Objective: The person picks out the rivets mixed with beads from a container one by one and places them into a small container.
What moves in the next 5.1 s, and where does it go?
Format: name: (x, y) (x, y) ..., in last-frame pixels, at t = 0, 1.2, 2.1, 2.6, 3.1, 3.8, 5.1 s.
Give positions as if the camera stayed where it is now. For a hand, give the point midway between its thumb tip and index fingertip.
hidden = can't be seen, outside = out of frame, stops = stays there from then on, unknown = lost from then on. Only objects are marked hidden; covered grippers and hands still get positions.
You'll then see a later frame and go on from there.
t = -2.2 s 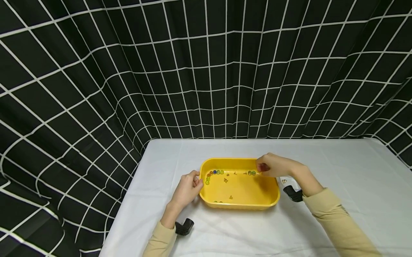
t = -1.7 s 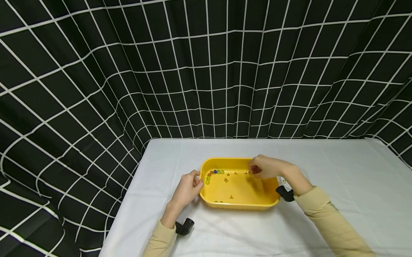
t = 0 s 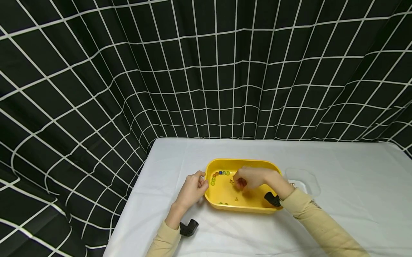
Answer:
small metal rivet: (236, 199) (236, 199) (236, 199) hidden hidden (238, 198) (246, 193)
right hand: (247, 190) (242, 199) (241, 203) (241, 202) (241, 201) (243, 198) (252, 192)

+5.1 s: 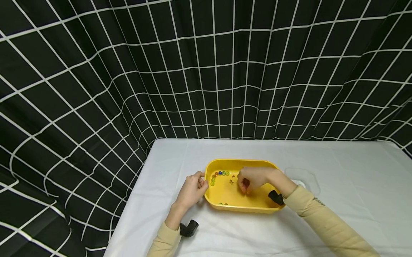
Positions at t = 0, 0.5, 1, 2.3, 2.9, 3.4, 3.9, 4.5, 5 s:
small metal rivet: (246, 193) (249, 192) (252, 190) (259, 186) (264, 182) (268, 180) (272, 179) (278, 179) (283, 179)
right hand: (251, 192) (255, 190) (257, 188) (263, 185) (269, 183) (273, 182) (278, 180) (282, 180) (287, 178)

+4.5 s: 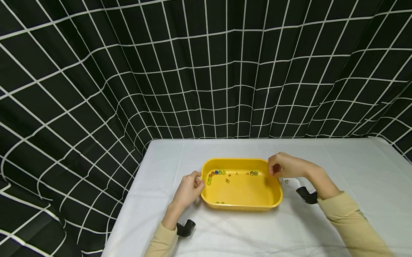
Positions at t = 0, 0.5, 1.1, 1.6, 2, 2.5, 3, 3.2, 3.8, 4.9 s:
small metal rivet: (272, 176) (277, 176) (282, 176) (285, 178) (287, 179) (289, 179) hidden hidden hidden hidden
right hand: (277, 177) (282, 175) (286, 177) (290, 179) (293, 179) (294, 180) (295, 179) (294, 179) (288, 178) (265, 176)

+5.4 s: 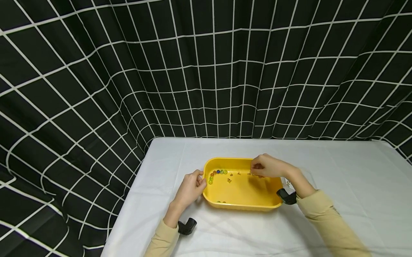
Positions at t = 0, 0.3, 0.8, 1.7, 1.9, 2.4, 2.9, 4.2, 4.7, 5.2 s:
right hand: (257, 174) (254, 174) (248, 174) (240, 175) (239, 176) (237, 178) (234, 181) stops

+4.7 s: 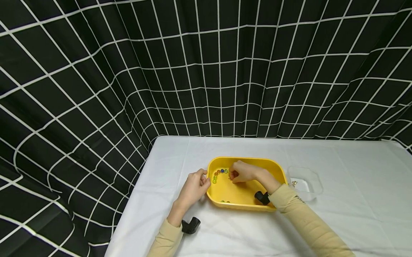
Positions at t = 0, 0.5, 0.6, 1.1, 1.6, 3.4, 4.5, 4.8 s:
small metal rivet: (232, 181) (232, 181) (232, 181) (232, 180) (234, 179) (249, 174) (263, 172) (267, 172)
right hand: (236, 181) (237, 181) (237, 181) (237, 180) (239, 179) (255, 173) (269, 173) (273, 172)

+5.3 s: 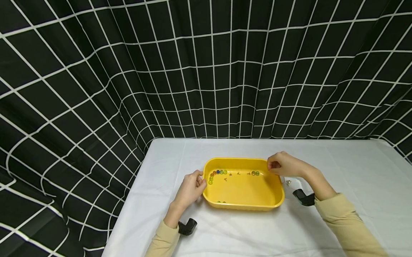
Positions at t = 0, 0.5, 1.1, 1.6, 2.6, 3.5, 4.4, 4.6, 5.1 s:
small metal rivet: (269, 171) (275, 170) (282, 172) (287, 174) hidden hidden hidden hidden hidden
right hand: (274, 172) (280, 172) (288, 173) (293, 175) (292, 176) (278, 169) (250, 171) (246, 171) (238, 172)

